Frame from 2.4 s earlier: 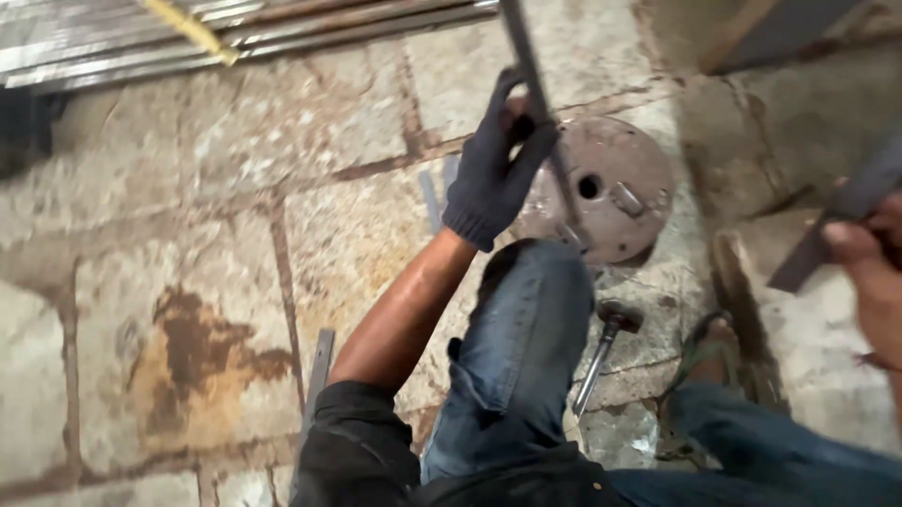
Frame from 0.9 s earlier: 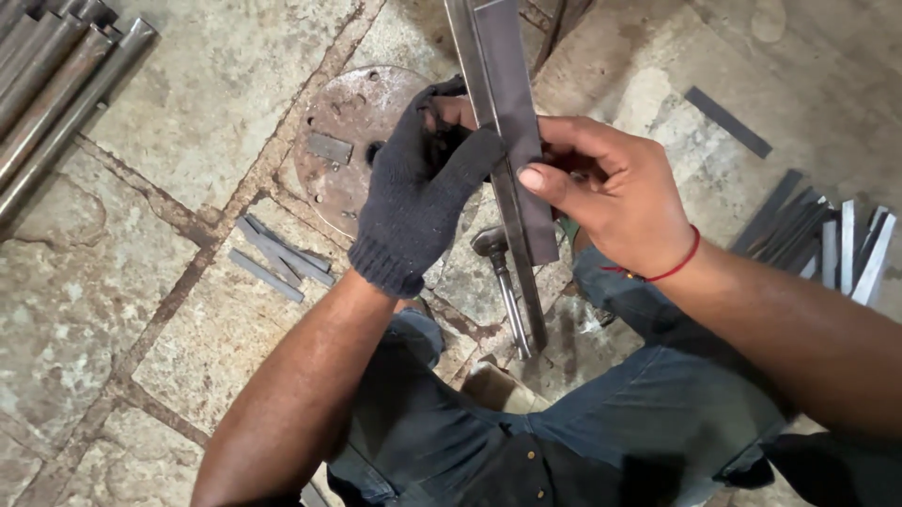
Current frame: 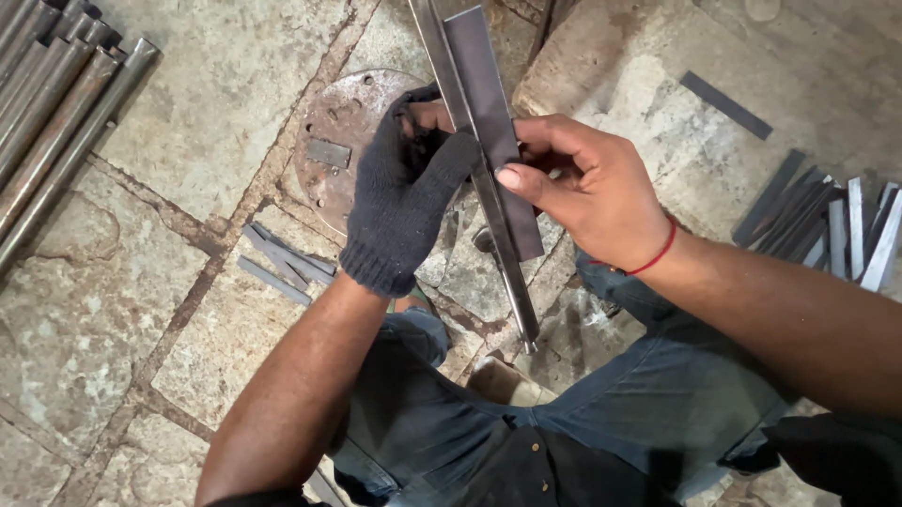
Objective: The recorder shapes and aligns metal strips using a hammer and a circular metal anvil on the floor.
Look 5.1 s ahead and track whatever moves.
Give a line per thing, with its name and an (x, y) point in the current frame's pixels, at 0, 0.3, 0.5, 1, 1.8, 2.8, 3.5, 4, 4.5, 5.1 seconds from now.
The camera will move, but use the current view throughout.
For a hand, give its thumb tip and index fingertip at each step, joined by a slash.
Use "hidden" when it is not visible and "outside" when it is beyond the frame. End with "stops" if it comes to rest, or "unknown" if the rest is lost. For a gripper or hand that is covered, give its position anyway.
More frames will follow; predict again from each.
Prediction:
flat dark metal strip: (495, 134) (492, 137) (491, 139) (497, 140) (539, 103) (500, 154) stops
left hand: (467, 147)/(457, 112) (468, 151)/(457, 116) (463, 145)/(458, 129) (463, 139)/(456, 138) (467, 144)/(462, 137) (468, 146)/(465, 137) (469, 150)/(464, 137) (469, 151)/(464, 133) (470, 155)/(462, 149) (469, 154)/(462, 145)
right hand: (509, 181)/(505, 142) (507, 180)/(502, 142) (511, 178)/(503, 140) (513, 170)/(499, 139) (563, 118)/(520, 90) (509, 171)/(510, 149) (508, 175)/(508, 149) stops

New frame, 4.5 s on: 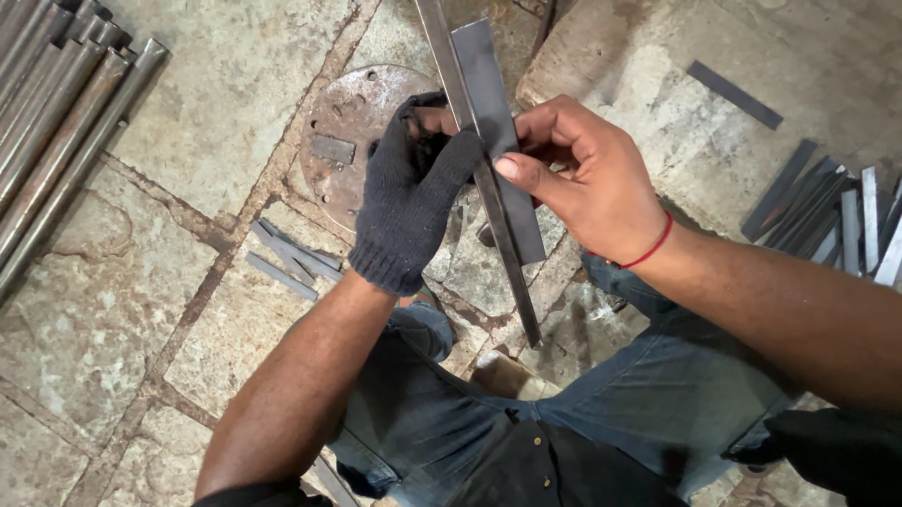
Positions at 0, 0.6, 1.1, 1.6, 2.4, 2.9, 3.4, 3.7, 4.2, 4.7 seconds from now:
flat dark metal strip: (498, 142) (497, 144) (494, 140) (494, 138) (536, 128) (498, 147) stops
right hand: (507, 166)/(511, 140) (506, 167)/(510, 144) (505, 164)/(507, 136) (505, 164)/(506, 136) (561, 123)/(534, 151) (510, 152)/(502, 127) (514, 154)/(503, 128) (513, 155)/(502, 131) (512, 153)/(504, 130) (511, 156)/(497, 135)

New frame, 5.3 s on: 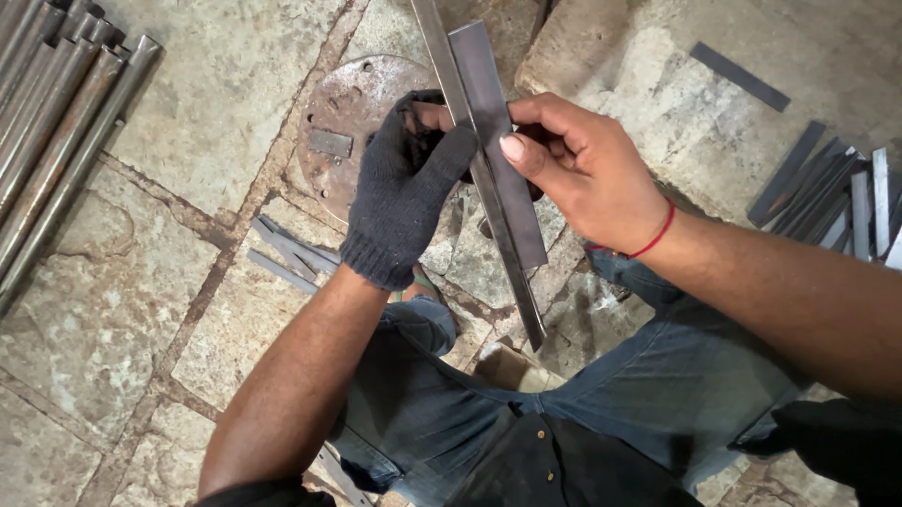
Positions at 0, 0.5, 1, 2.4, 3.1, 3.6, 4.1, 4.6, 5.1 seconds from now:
long narrow steel bar: (472, 148) (476, 146) (477, 149) (476, 143) (471, 136) (431, 118) (254, 243) (375, 338) (381, 335)
flat dark metal strip: (498, 145) (500, 143) (500, 144) (499, 142) (497, 134) (480, 130) (439, 161) (422, 174) (425, 178)
left hand: (466, 138)/(460, 134) (469, 139)/(462, 129) (468, 138)/(460, 135) (467, 136)/(458, 132) (466, 133)/(455, 129) (420, 118)/(413, 115) (275, 266)/(253, 268) (372, 318)/(350, 322) (414, 253)/(377, 227)
right hand: (510, 149)/(493, 128) (512, 148)/(497, 128) (511, 148)/(496, 127) (509, 150)/(497, 127) (508, 145)/(497, 121) (495, 148)/(483, 117) (465, 161)/(439, 160) (431, 195)/(414, 188) (432, 197)/(417, 189)

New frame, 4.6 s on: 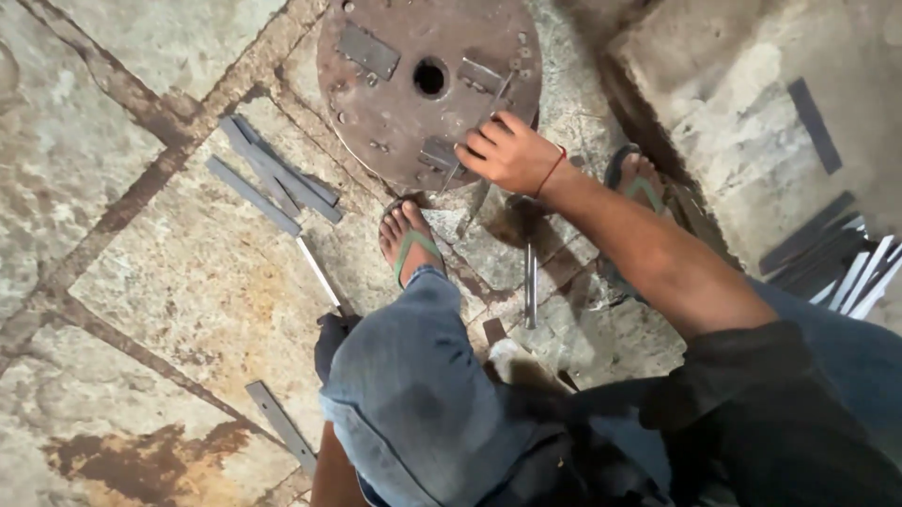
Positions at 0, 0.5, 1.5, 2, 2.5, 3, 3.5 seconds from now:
flat dark metal strip: (479, 134) (478, 136) (487, 140) (485, 149) (487, 148) (477, 160) (483, 148)
hammer with steel handle: (530, 256) (530, 256) (554, 259) (552, 229) (507, 212) (521, 197) (537, 165)
left hand: (346, 286)/(314, 282) (435, 233)/(400, 189) (470, 173)/(449, 142) (469, 175)/(443, 141) (462, 180)/(445, 141) (470, 179)/(451, 150) (472, 172)/(447, 136)
right hand: (481, 165)/(461, 148) (479, 167)/(461, 148) (544, 278)/(563, 269) (541, 250)/(554, 249) (503, 234)/(523, 229) (513, 217)/(534, 215) (523, 190)/(545, 189)

